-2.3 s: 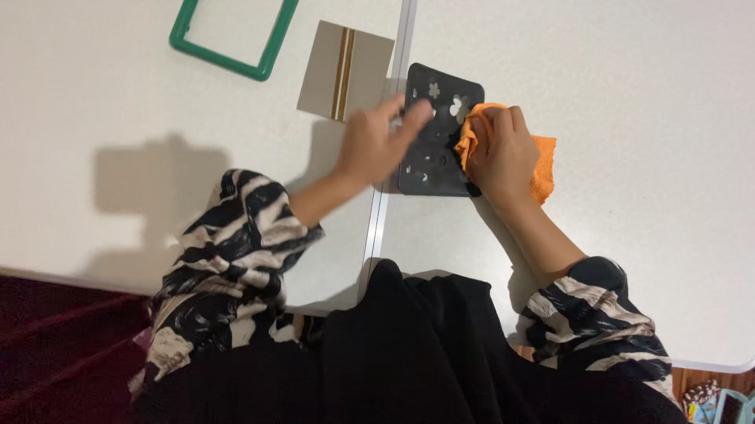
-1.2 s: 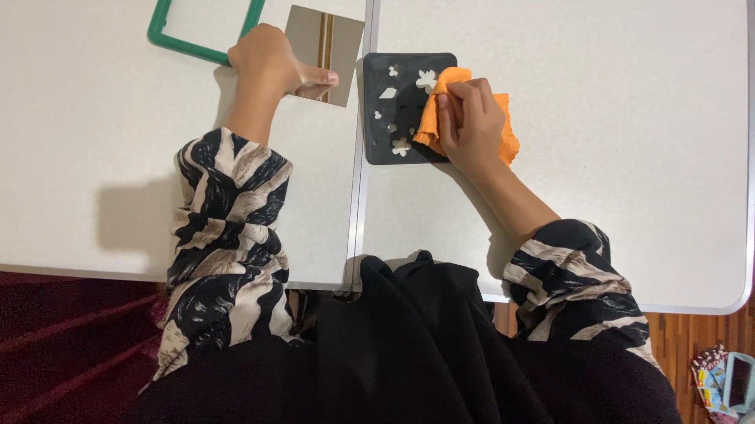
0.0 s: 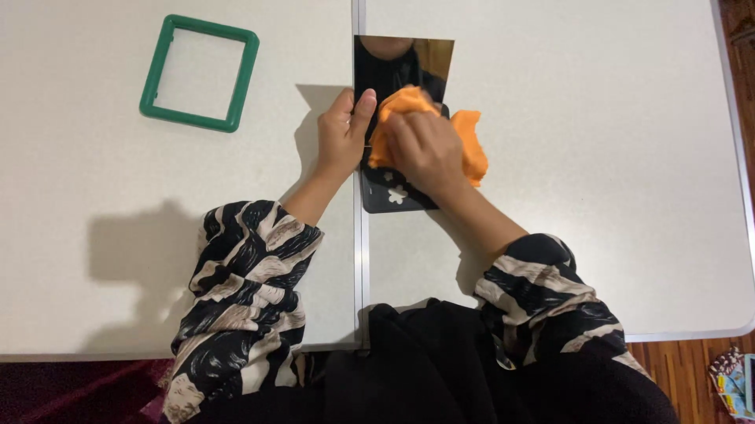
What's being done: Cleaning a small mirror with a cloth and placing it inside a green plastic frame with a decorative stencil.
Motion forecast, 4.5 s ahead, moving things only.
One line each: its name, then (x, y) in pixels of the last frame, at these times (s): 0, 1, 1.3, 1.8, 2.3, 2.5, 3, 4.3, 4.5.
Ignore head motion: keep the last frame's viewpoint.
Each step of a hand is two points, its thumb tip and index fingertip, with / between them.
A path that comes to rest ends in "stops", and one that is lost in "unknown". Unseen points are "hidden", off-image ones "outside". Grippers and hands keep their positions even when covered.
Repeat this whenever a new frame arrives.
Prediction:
orange cloth: (425, 132) (443, 123) (433, 136) (441, 128) (427, 139) (435, 129) (438, 131) (443, 135) (449, 130)
right hand: (389, 127)/(391, 120) (420, 105)/(428, 99) (394, 123)/(400, 117) (419, 106)/(427, 99) (402, 120)/(405, 115) (418, 106)/(424, 101) (418, 109)/(426, 104) (407, 126)/(410, 118) (417, 111)/(424, 106)

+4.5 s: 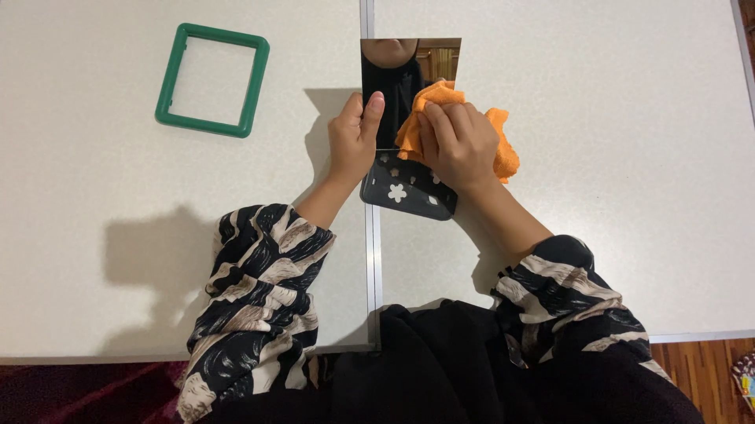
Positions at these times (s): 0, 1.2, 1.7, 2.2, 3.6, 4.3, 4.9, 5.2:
small rectangular mirror: (409, 94) (412, 94) (411, 95) (412, 98) (415, 106) (417, 107) (417, 111) (410, 104)
orange cloth: (453, 130) (439, 138) (439, 142) (448, 132) (447, 134) (442, 134) (462, 109) (448, 127)
left hand: (379, 99)/(369, 124) (380, 98)/(371, 119) (381, 98)/(372, 121) (384, 101)/(376, 121) (387, 107)/(380, 126) (389, 108)/(378, 128) (391, 112)/(381, 132) (383, 106)/(370, 128)
right hand: (420, 111)/(427, 106) (402, 138)/(401, 129) (394, 149)/(395, 139) (417, 123)/(418, 115) (412, 128)/(415, 118) (409, 135)/(410, 117) (439, 99)/(450, 74) (408, 138)/(402, 112)

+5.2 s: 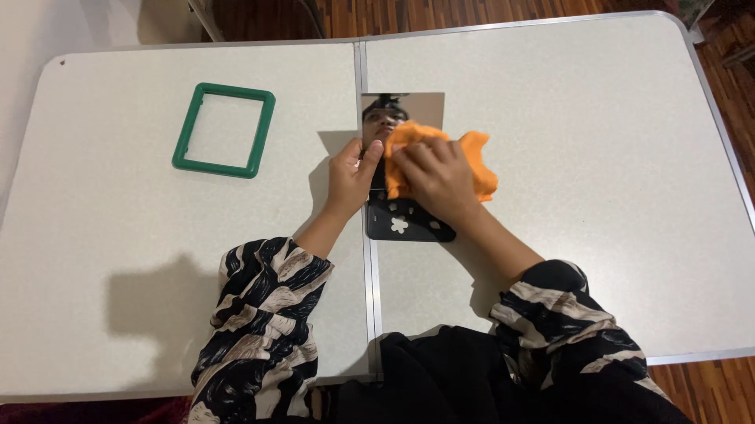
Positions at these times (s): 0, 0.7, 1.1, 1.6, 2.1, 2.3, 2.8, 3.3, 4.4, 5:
small rectangular mirror: (403, 141) (410, 154) (414, 155) (414, 157) (392, 136) (396, 136) (432, 194) (440, 187) (340, 113) (321, 132)
orange cloth: (439, 160) (439, 142) (450, 142) (451, 148) (416, 174) (429, 163) (473, 162) (452, 133) (454, 176) (479, 207)
black flower stencil plate: (410, 200) (410, 200) (410, 200) (410, 200) (410, 200) (410, 200) (410, 200) (410, 200) (410, 200) (421, 180)
left hand: (379, 143)/(368, 164) (388, 155)/(380, 173) (392, 155)/(381, 176) (393, 158)/(387, 175) (366, 142)/(371, 157) (371, 143)/(371, 160) (412, 186)/(393, 201) (411, 180)/(405, 193) (314, 113)/(316, 136) (307, 120)/(295, 150)
right hand: (403, 171)/(397, 149) (434, 130)/(433, 129) (451, 120)/(439, 121) (451, 116)/(450, 142) (413, 148)/(411, 150) (418, 142)/(420, 144) (448, 166)/(458, 152) (447, 130)/(460, 136) (404, 183)/(424, 161) (436, 234)/(440, 173)

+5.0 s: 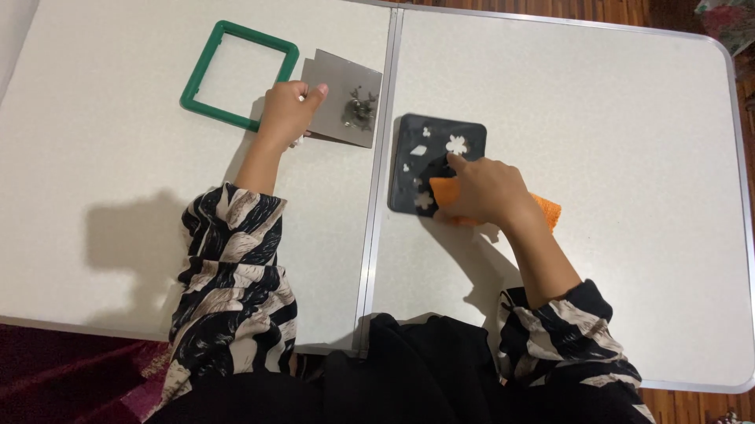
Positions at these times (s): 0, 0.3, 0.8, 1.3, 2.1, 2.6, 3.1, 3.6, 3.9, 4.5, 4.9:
small rectangular mirror: (342, 100) (340, 108) (348, 120) stops
orange cloth: (490, 203) (481, 184) (477, 151) (532, 126) (497, 157) (498, 185) (509, 188) (515, 187) (476, 175) (478, 211) (484, 224)
green plastic frame: (239, 77) (239, 77) (239, 77) (280, 46) (450, 190) (458, 201) (450, 193) (445, 185) (451, 190) (440, 180) (444, 193)
black flower stencil plate: (438, 166) (434, 143) stops
left hand: (327, 85)/(309, 115) (327, 101)/(306, 106) (304, 91)/(286, 88) (280, 41)/(273, 40) (397, 182)/(405, 162) (395, 196)/(409, 171) (396, 191)/(406, 170) (390, 183)/(399, 162) (389, 184)/(399, 164) (384, 174)/(393, 163) (392, 184)/(402, 171)
right hand: (442, 223)/(455, 162) (429, 197)/(446, 148) (441, 155)/(462, 128) (537, 92)/(566, 81) (457, 143)/(462, 140) (462, 163)/(457, 145) (472, 165)/(468, 157) (475, 153)/(479, 148) (445, 165)/(434, 152) (408, 203)/(404, 192) (403, 228)/(394, 219)

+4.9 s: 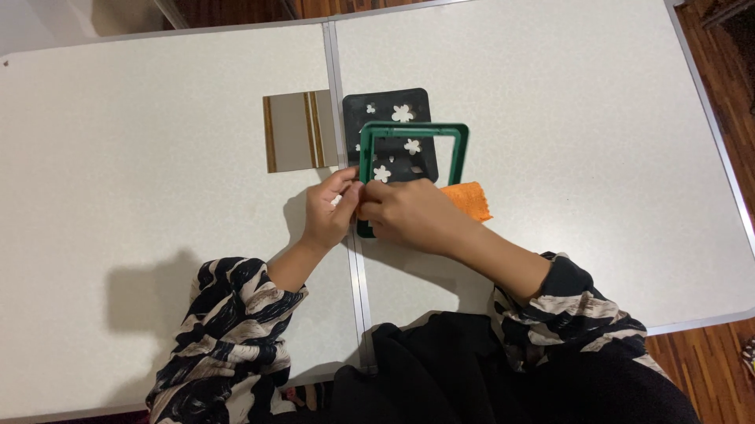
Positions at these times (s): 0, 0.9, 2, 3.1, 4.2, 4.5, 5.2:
orange cloth: (454, 201) (456, 206) (426, 145) (430, 141) (418, 146) (415, 136) (417, 129)
green plastic frame: (410, 180) (416, 192) (377, 160) (388, 163) (380, 174) (382, 168) (382, 167)
left hand: (358, 182)/(365, 167) (362, 182)/(369, 166) (332, 168)/(344, 157) (339, 175)/(346, 165) (330, 172)/(344, 176) (332, 175)/(347, 180) (355, 179)/(350, 179)
right hand: (377, 223)/(366, 216) (377, 214)/(377, 204) (436, 111)/(423, 110) (434, 117)/(446, 137) (422, 151)/(431, 149) (425, 136)/(424, 123) (423, 131)/(426, 111)

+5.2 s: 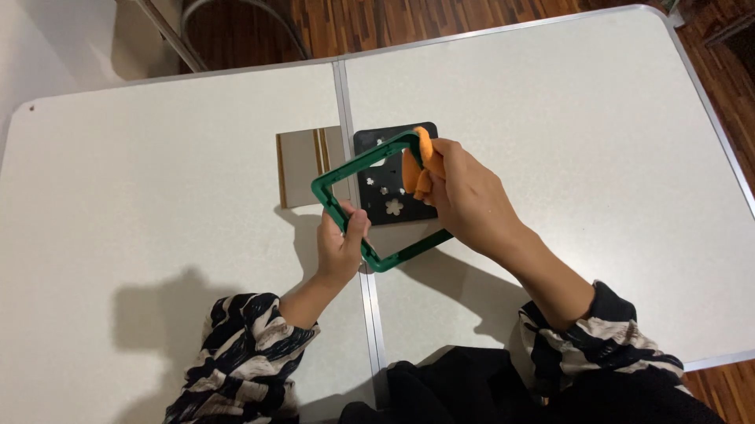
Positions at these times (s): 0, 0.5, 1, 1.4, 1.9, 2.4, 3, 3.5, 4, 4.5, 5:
orange cloth: (421, 168) (418, 174) (439, 175) (428, 180) (436, 187) (434, 182) (435, 189) (420, 300) (368, 319) stops
green plastic frame: (388, 200) (392, 199) (390, 198) (378, 191) (389, 194) (392, 193) (363, 171) (221, 138) (228, 132) stops
left hand: (362, 212)/(357, 212) (363, 213)/(359, 218) (359, 215)/(355, 219) (342, 203)/(345, 210) (356, 210)/(354, 213) (361, 216)/(358, 217) (329, 197)/(334, 199) (189, 169)/(206, 159) (194, 163)/(213, 153) stops
right hand: (428, 170)/(430, 152) (432, 166)/(438, 161) (433, 159)/(449, 174) (431, 184)/(435, 174) (434, 174)/(444, 176) (434, 162)/(434, 154) (474, 131)/(469, 140) (417, 244)/(415, 212) (346, 227)/(340, 176) (324, 219)/(304, 140) (325, 212)/(304, 143)

